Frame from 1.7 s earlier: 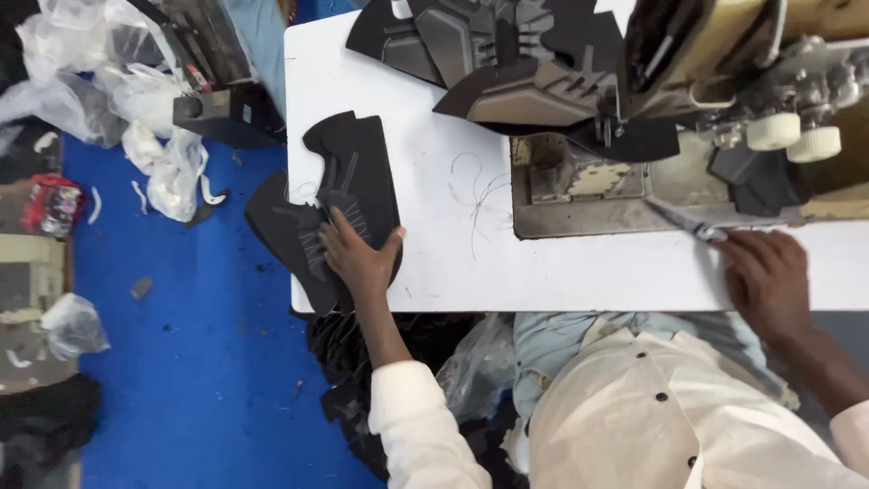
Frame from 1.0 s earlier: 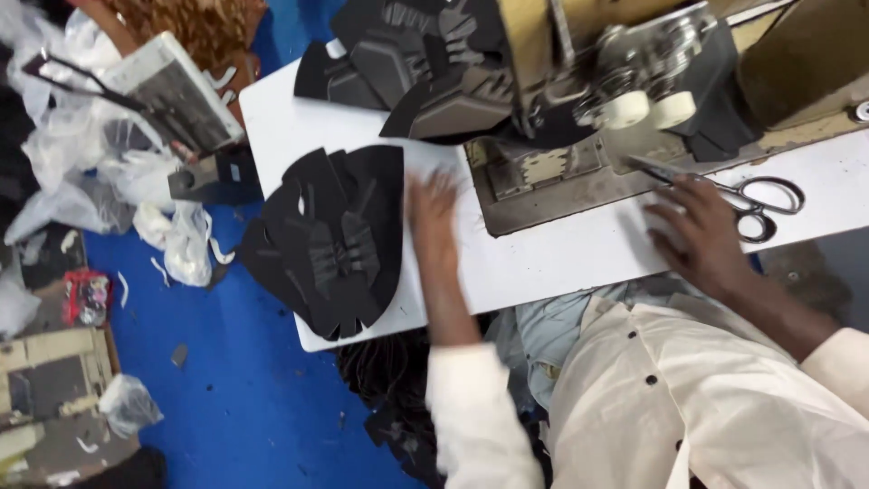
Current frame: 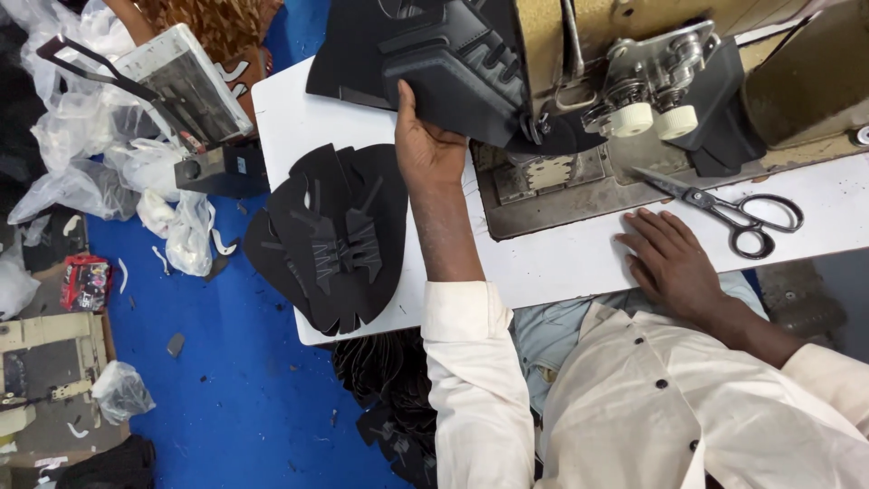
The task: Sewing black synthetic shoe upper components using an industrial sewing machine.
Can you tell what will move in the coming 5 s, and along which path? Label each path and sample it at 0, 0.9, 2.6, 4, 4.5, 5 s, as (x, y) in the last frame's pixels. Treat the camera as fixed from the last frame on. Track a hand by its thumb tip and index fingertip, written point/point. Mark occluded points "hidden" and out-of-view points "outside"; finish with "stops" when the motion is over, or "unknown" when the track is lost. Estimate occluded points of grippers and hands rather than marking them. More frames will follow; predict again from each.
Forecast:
black shoe upper with side panel: (475, 79) (472, 125) stops
black shoe upper: (335, 240) (330, 243) (510, 288) (507, 280) (506, 279) (513, 278)
gray synthetic side panel: hidden hidden (660, 185) (456, 268) (459, 269) (464, 270)
left hand: (400, 87)/(421, 75) (415, 271)/(356, 245) (476, 317)/(451, 310) (452, 299)/(461, 286) (460, 317)/(463, 300) (467, 316)/(469, 301)
right hand: (631, 265)/(619, 235) (698, 211)/(689, 186) (683, 211)/(677, 196) (470, 286)/(460, 265) (500, 244)/(487, 233) (495, 260)/(480, 225)

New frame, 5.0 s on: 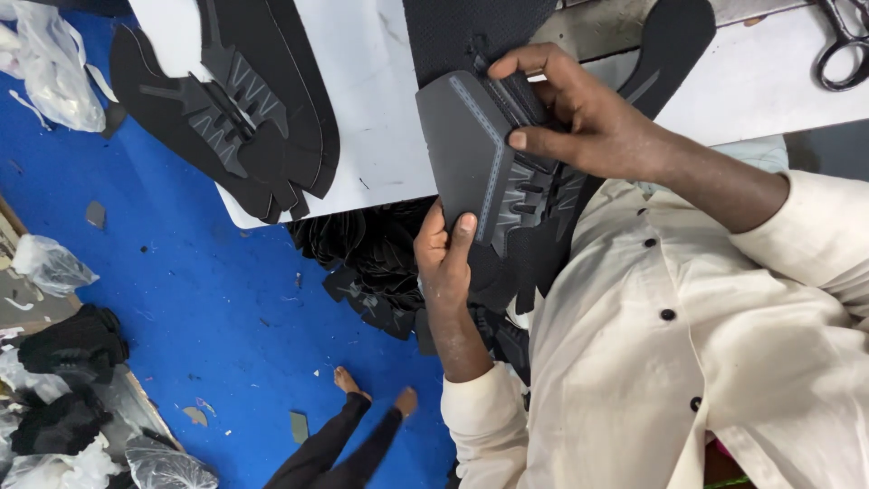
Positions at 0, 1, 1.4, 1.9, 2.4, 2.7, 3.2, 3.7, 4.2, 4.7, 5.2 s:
black shoe upper: (543, 163) (544, 141) (545, 148) (576, 205) (570, 173) (490, 126) (475, 110) (460, 88) (446, 66) (486, 106) (496, 104)
gray synthetic side panel: (466, 149) (481, 139) (493, 151) (574, 178) (576, 139) (524, 67) (501, 45) (487, 19) outside (479, 30) (477, 23)
left hand: (469, 214)/(470, 189) (467, 143)/(462, 141) (475, 160)/(463, 158) (567, 159)/(546, 154) (571, 133)/(564, 77) (540, 65)/(556, 19) (515, 40)/outside outside outside (478, 3)/outside outside
right hand: (517, 136)/(496, 76) (525, 157)/(539, 79) (567, 165)/(561, 81) (615, 139)/(608, 113) (623, 112)/(620, 70) (625, 46)/(626, 4) (639, 34)/outside (612, 60)/outside (565, 116)/outside (640, 40)/outside (643, 24)/outside

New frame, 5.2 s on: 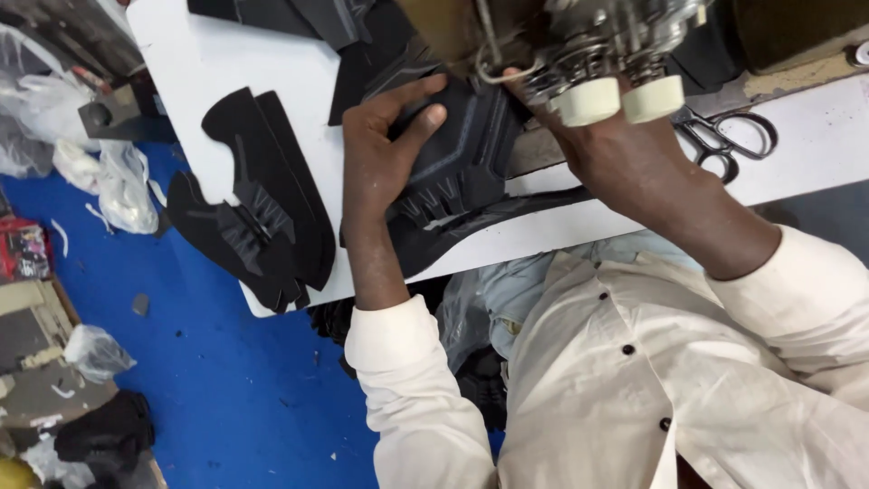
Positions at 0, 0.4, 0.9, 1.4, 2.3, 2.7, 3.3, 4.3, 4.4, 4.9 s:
black-handled metal scissors: (713, 136) (713, 136) (713, 136) (713, 136) (713, 136) (713, 136) (713, 136) (704, 131) (704, 124) (591, 217)
black shoe upper with side panel: (380, 71) (380, 71) (380, 71) (380, 71) (380, 71) (380, 71) (380, 71) (405, 151) (407, 152) (397, 148)
black shoe upper: (462, 190) (485, 195) (490, 194) (537, 173) (547, 186) (527, 201) (586, 200) (545, 159) stops
gray synthetic side panel: (441, 136) (459, 143) (456, 142) (476, 126) (474, 135) (453, 150) (473, 146) (472, 134) stops
left hand: (444, 112)/(436, 82) (448, 128)/(436, 101) (444, 122)/(430, 96) (470, 130)/(438, 89) (448, 123)/(435, 108) (451, 117)/(444, 110) (484, 138)/(454, 114) (420, 125)/(410, 102) (419, 126)/(417, 108) (409, 110)/(414, 104)
right hand: (566, 127)/(518, 85) (577, 126)/(578, 114) (566, 121)/(549, 91) (546, 140)/(540, 109) (540, 131)/(561, 96) (523, 162)/(528, 150) (529, 133)/(522, 130) (721, 198)/(747, 137) (714, 182)/(739, 121) (595, 249)/(597, 217)

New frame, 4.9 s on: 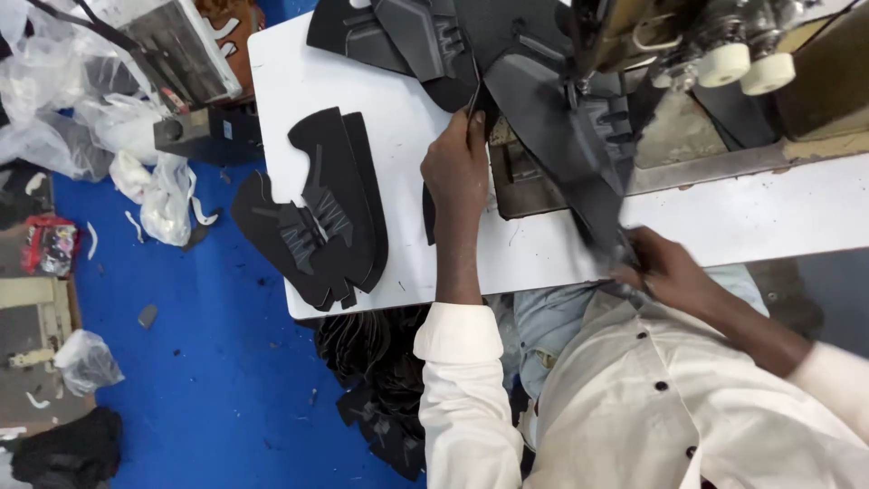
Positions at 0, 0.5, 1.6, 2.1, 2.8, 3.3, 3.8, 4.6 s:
black-handled metal scissors: (618, 244) (622, 265) (528, 191) (726, 183) (754, 198) stops
black shoe upper with side panel: (468, 136) (476, 103) (384, 52) (315, 15) (351, 119) stops
black shoe upper: (591, 136) (591, 136) (591, 136) (591, 136) (636, 137) (622, 133) (629, 134) (645, 125)
gray synthetic side panel: (536, 115) (536, 115) (536, 115) (536, 115) (545, 117) (535, 106) (551, 119) (564, 124)
left hand: (476, 116)/(478, 116) (470, 114)/(467, 105) (390, 95)/(400, 111) (422, 63)/(366, 48) (540, 127)/(513, 97) (542, 159)/(521, 130) (525, 147)/(512, 121) (522, 137)/(511, 127)
right hand: (619, 276)/(621, 248) (625, 304)/(636, 280) (542, 226)/(547, 186) (738, 238)/(745, 206) (652, 206)/(695, 150) (642, 228)/(664, 186) (640, 220)/(662, 183) (649, 188)/(669, 160)

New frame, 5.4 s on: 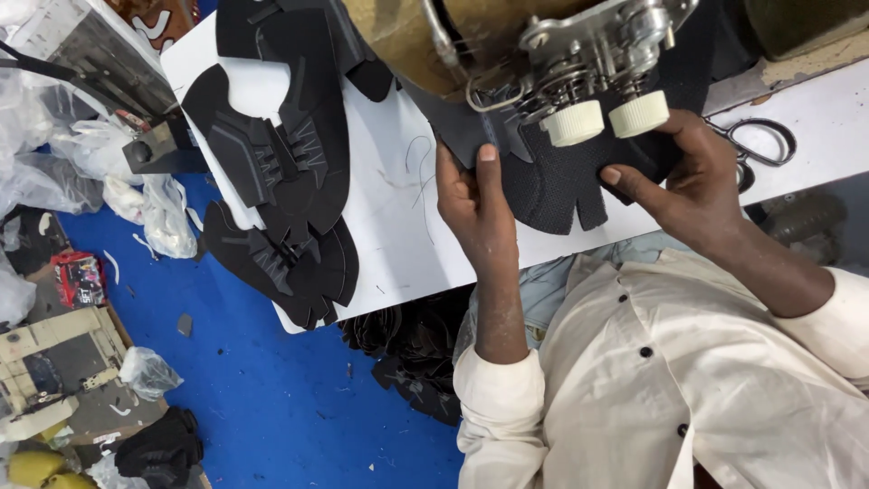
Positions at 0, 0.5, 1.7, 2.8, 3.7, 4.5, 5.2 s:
black-handled metal scissors: (740, 145) (740, 145) (740, 145) (718, 116) (739, 202) stops
black shoe upper: (550, 136) (552, 144) (491, 51) outside (507, 10) stops
gray synthetic side panel: (462, 125) (462, 141) (410, 28) (414, 2) (458, 40) (458, 40) hidden
black shoe upper: (285, 258) (285, 258) (285, 258) (285, 258) (281, 299) (272, 288) (513, 285)
stack of dark gray panels: (727, 32) (727, 32) (727, 32) (727, 32) hidden hidden (702, 171)
left hand: (489, 151)/(449, 120) (487, 150)/(451, 120) (472, 88)/(408, 63) (428, 79)/(415, 59) (374, 243)/(302, 251) (347, 268)/(287, 262) (585, 323)/(542, 288)
right hand: (610, 173)/(631, 128) (605, 172)/(624, 128) (647, 67)/(660, 7) (738, 151)/(733, 114) (741, 30)/(747, 11) (705, 55)/(708, 41) (763, 126)/(777, 105)

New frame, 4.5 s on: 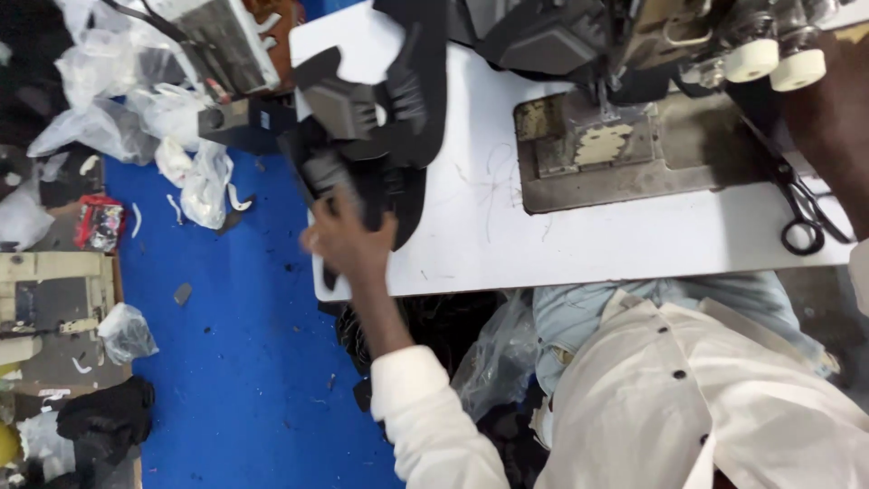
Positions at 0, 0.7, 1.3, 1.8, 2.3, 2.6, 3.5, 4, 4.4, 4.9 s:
black shoe upper: (333, 183) (556, 241) (548, 259) (547, 258) (540, 248) (560, 241) (573, 240) (554, 229) (556, 231) (600, 232)
gray synthetic side panel: hidden (770, 157) (637, 247) (507, 238) (501, 231) (513, 239) (515, 239) (515, 239) (515, 238) (571, 251)
stack of dark gray panels: hidden (745, 177) (722, 174) stops
left hand: (388, 214)/(339, 187) (606, 313)/(571, 272) (514, 276)/(504, 270) (470, 265)/(488, 264) (508, 271)/(503, 254) (516, 282)/(512, 264) (511, 283)/(514, 268) (511, 240)/(503, 242) (509, 242)/(506, 251) (555, 248)/(539, 244)
right hand: (760, 75)/(765, 63) (797, 155)/(811, 139) (665, 233)/(660, 227) (517, 250)/(510, 227) (521, 242)/(514, 217) (566, 211)/(559, 191) (553, 237)/(560, 197) (551, 246)/(549, 220) (550, 251)/(540, 224) (611, 231)/(612, 193)

